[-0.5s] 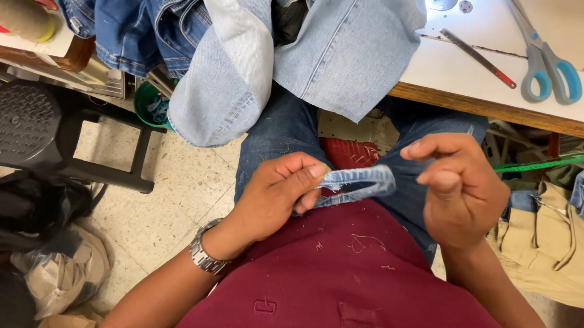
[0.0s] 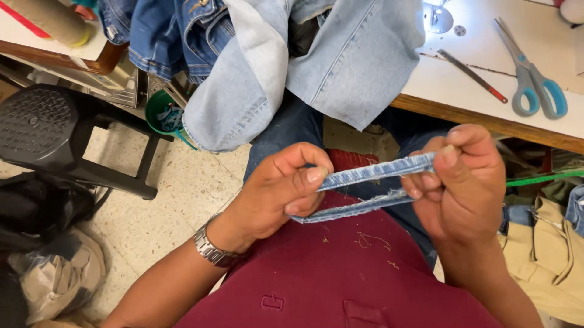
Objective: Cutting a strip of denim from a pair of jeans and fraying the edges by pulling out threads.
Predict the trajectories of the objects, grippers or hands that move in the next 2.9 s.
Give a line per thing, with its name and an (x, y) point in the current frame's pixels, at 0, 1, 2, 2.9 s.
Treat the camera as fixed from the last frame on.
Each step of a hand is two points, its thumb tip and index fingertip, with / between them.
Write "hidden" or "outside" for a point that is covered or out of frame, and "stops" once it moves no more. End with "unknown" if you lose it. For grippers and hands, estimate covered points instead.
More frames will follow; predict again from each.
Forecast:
narrow denim hem strip loop: (365, 187) (344, 195) (442, 90) (373, 124)
light blue jeans: (347, 56) (347, 56) (380, 44) (382, 32)
left hand: (321, 174)/(328, 172) (323, 184)/(328, 174) (429, 50)/(420, 12) (369, 137)/(377, 118)
right hand: (445, 149)/(451, 143) (388, 203)/(390, 203) (460, 77)/(467, 52) (384, 146)/(400, 120)

